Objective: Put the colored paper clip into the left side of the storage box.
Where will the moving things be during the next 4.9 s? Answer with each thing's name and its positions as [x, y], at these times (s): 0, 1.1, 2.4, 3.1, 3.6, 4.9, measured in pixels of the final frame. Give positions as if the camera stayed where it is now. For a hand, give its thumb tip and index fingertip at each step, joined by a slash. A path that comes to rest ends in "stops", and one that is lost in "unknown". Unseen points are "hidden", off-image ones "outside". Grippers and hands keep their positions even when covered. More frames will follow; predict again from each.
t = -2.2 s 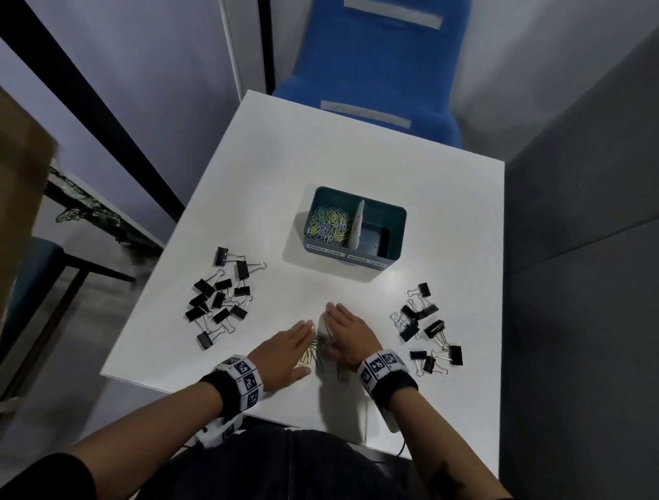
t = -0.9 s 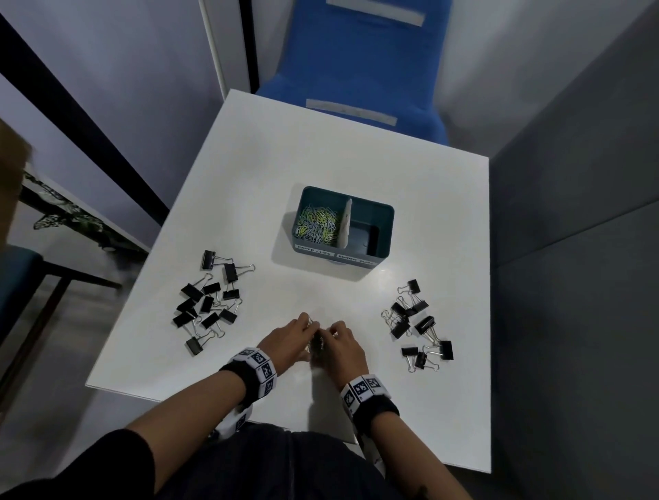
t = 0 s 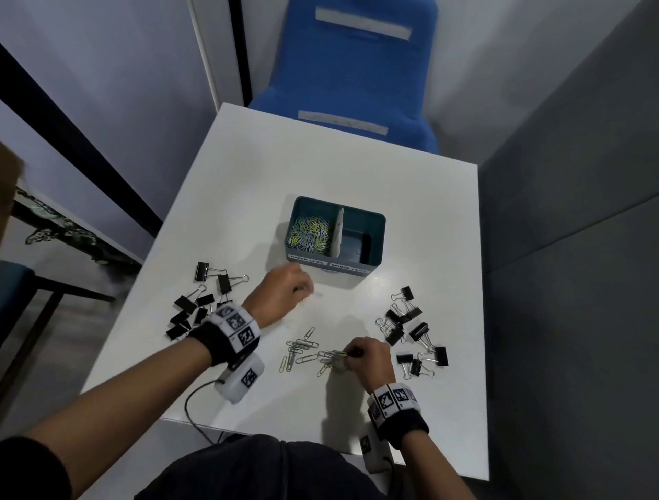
left hand: [308, 292]/[310, 294] [285, 359]/[283, 327] [295, 370]/[304, 360] [296, 337]/[294, 337] [309, 236]/[305, 228] [289, 371]/[295, 363]
right hand: [344, 364]/[342, 356] [344, 295]/[345, 287] [317, 362]/[318, 358] [334, 354]/[339, 356] [329, 312]/[331, 312] [324, 376]/[321, 373]

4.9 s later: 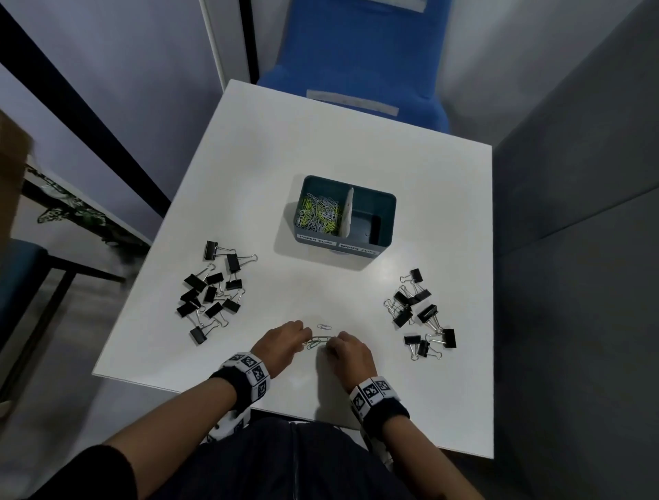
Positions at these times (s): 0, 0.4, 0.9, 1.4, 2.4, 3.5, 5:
colored paper clip: hidden hidden hidden [316, 352] [316, 352] [318, 338] [314, 331]
left hand: [297, 349]/[303, 342] [291, 354]/[296, 328] [303, 361]/[305, 342] [306, 328]/[305, 331] [317, 342]/[301, 323] [311, 339]/[308, 333] [291, 325]/[297, 322]
right hand: [332, 355]/[329, 352] [327, 346]/[322, 334] [324, 335]/[324, 334] [334, 335]/[333, 335] [338, 247]/[341, 248] [345, 336]/[347, 339] [336, 255]/[333, 252]

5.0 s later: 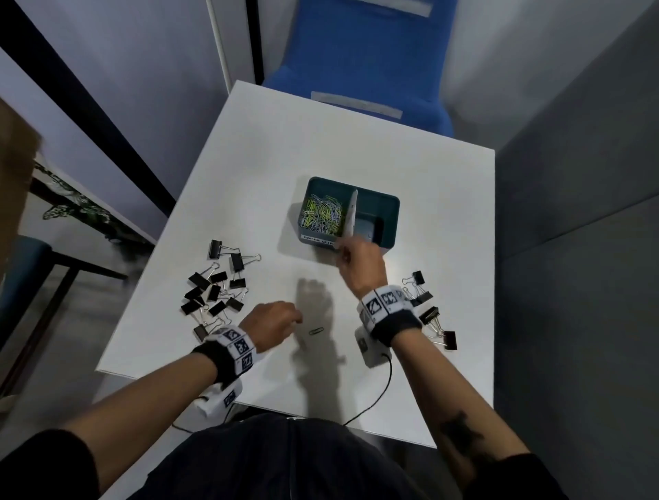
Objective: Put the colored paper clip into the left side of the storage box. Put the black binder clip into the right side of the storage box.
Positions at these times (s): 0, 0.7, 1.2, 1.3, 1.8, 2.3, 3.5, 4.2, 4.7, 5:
black binder clip: [237, 262] [237, 262] [237, 262] [237, 262] [237, 262] [238, 262] [294, 261] hidden hidden hidden
black binder clip: [450, 340] [450, 340] [450, 340] [450, 340] [450, 340] [450, 340] [450, 340] [418, 343] [395, 346] hidden
left hand: [294, 325]/[300, 322] [289, 362]/[290, 353] [295, 348]/[294, 342] [304, 326]/[301, 321] [310, 217]/[313, 220] [239, 273]/[235, 260] [304, 288]/[296, 250] [258, 315]/[232, 271] [250, 349]/[236, 288] [276, 347]/[284, 284]
right hand: [340, 256]/[336, 253] [325, 348]/[322, 347] [324, 343]/[324, 340] [329, 344]/[328, 341] [342, 300]/[338, 298] [392, 262]/[393, 254] [393, 307]/[414, 292] [347, 324]/[367, 293] [377, 336]/[416, 326] [346, 328]/[381, 291]

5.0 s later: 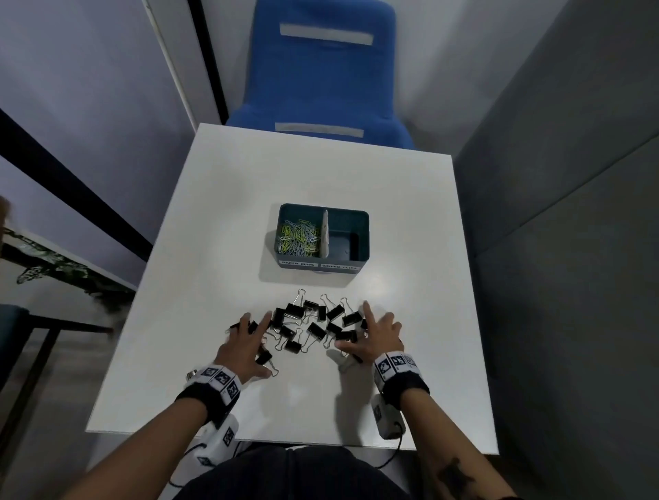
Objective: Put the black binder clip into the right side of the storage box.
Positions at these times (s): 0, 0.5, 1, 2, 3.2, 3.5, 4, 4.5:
black binder clip: hidden hidden hidden hidden hidden [353, 325] [369, 278] hidden
left hand: [269, 376]/[269, 311] [292, 359]/[296, 310] [231, 389]/[233, 348] [310, 348]/[328, 309] [296, 329]/[295, 318] [303, 319]/[309, 307] [345, 235]/[343, 223] [322, 318]/[316, 271]
right hand: [335, 345]/[364, 303] [325, 342]/[332, 305] [339, 380]/[362, 328] [339, 350]/[341, 319] [337, 334]/[332, 325] [347, 332]/[345, 326] [361, 279]/[359, 270] [361, 287]/[371, 274]

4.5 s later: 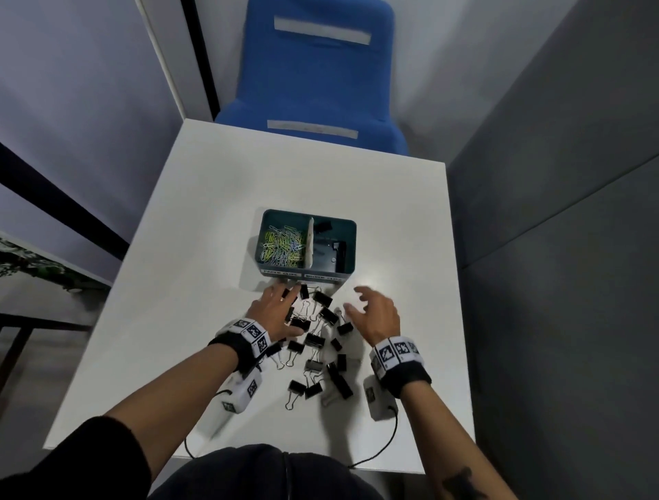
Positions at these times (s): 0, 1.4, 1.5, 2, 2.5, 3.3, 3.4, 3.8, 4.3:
black binder clip: hidden [350, 331] [351, 327] [346, 248] hidden hidden hidden hidden hidden
black binder clip: hidden hidden hidden hidden hidden [292, 339] [291, 337] [328, 247] hidden
black binder clip: hidden hidden hidden hidden hidden [338, 351] [343, 354] [360, 335] hidden
left hand: [303, 332]/[299, 281] [320, 285]/[326, 273] [333, 261]/[336, 247] [288, 313]/[284, 290] [257, 395]/[268, 322] [291, 352]/[289, 332] [296, 346]/[292, 330] [343, 257]/[332, 237] [268, 338]/[263, 326]
right hand: [345, 302]/[356, 287] [344, 336]/[346, 326] [344, 328]/[344, 319] [336, 248]/[343, 241] [348, 401]/[347, 327] [337, 359]/[337, 351] [341, 359]/[341, 355] [345, 338]/[347, 336] [338, 258]/[344, 234]

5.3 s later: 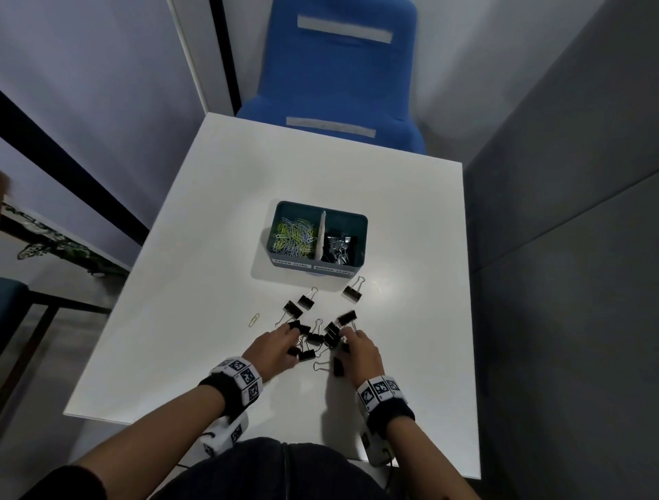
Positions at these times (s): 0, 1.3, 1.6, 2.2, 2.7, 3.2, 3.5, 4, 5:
black binder clip: [352, 294] [352, 294] [334, 301] [352, 314] hidden hidden hidden hidden hidden
black binder clip: hidden hidden hidden hidden hidden [324, 337] [320, 329] [336, 240] hidden
black binder clip: hidden hidden hidden hidden hidden [343, 349] [344, 347] [353, 310] hidden
left hand: [294, 359]/[294, 342] [308, 332]/[301, 296] [307, 345]/[315, 296] [304, 337]/[306, 321] [290, 323]/[293, 328] [305, 360]/[318, 339] [310, 334]/[314, 332] [335, 247]/[337, 236] [293, 366]/[311, 325]
right hand: [339, 353]/[338, 334] [356, 311]/[368, 284] [332, 346]/[325, 313] [343, 333]/[347, 321] [347, 251]/[357, 225] [341, 369]/[341, 335] [336, 355]/[343, 344] [342, 314]/[348, 303] [321, 357]/[325, 339]

